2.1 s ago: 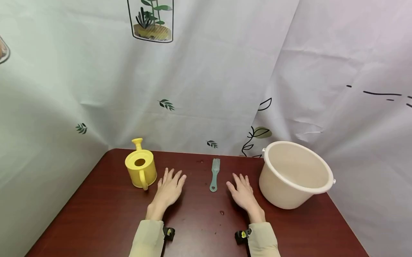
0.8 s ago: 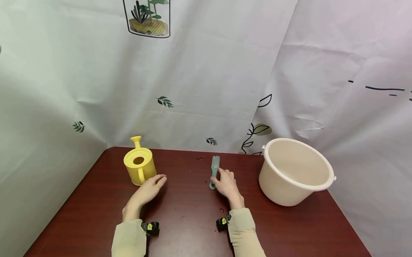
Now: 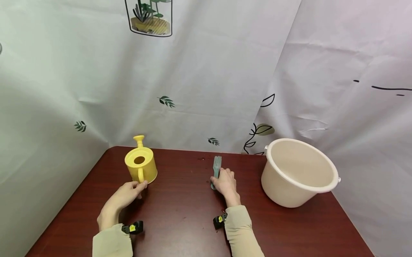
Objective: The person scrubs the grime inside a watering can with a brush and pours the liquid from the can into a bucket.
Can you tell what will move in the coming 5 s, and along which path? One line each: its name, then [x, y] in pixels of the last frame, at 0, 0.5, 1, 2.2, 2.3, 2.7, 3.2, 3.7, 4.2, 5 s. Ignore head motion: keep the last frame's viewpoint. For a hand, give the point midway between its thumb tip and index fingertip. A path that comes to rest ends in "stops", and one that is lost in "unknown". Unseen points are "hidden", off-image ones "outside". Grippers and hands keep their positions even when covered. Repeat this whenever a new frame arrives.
yellow watering can: [141, 166] [140, 166] [141, 165] [142, 163] [143, 164] [151, 163] [158, 161] [162, 161] [165, 160] [170, 160]
teal scrub brush: [216, 171] [216, 171] [218, 171] [215, 171] [215, 171] [222, 166] [223, 165] [225, 160] [223, 157] [215, 153]
left hand: [139, 190] [141, 182] [142, 178] [136, 174] [136, 174] [141, 174] [150, 173] [154, 173] [158, 174] [165, 177]
right hand: [213, 175] [211, 178] [215, 179] [219, 181] [220, 179] [226, 173] [226, 172] [229, 169] [226, 167] [220, 162]

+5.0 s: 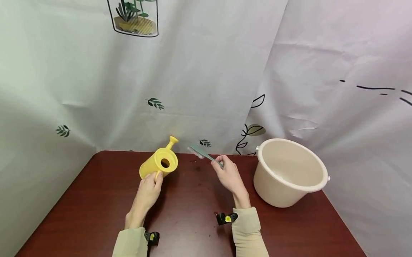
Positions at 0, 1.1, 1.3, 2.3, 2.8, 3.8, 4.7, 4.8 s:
yellow watering can: [160, 163] [165, 165] [167, 166] stops
teal scrub brush: [206, 156] [192, 167] [190, 168] [184, 170] stops
left hand: [155, 181] [164, 184] [166, 185] stops
right hand: [211, 165] [198, 171] [194, 172] [179, 173] [181, 173] stops

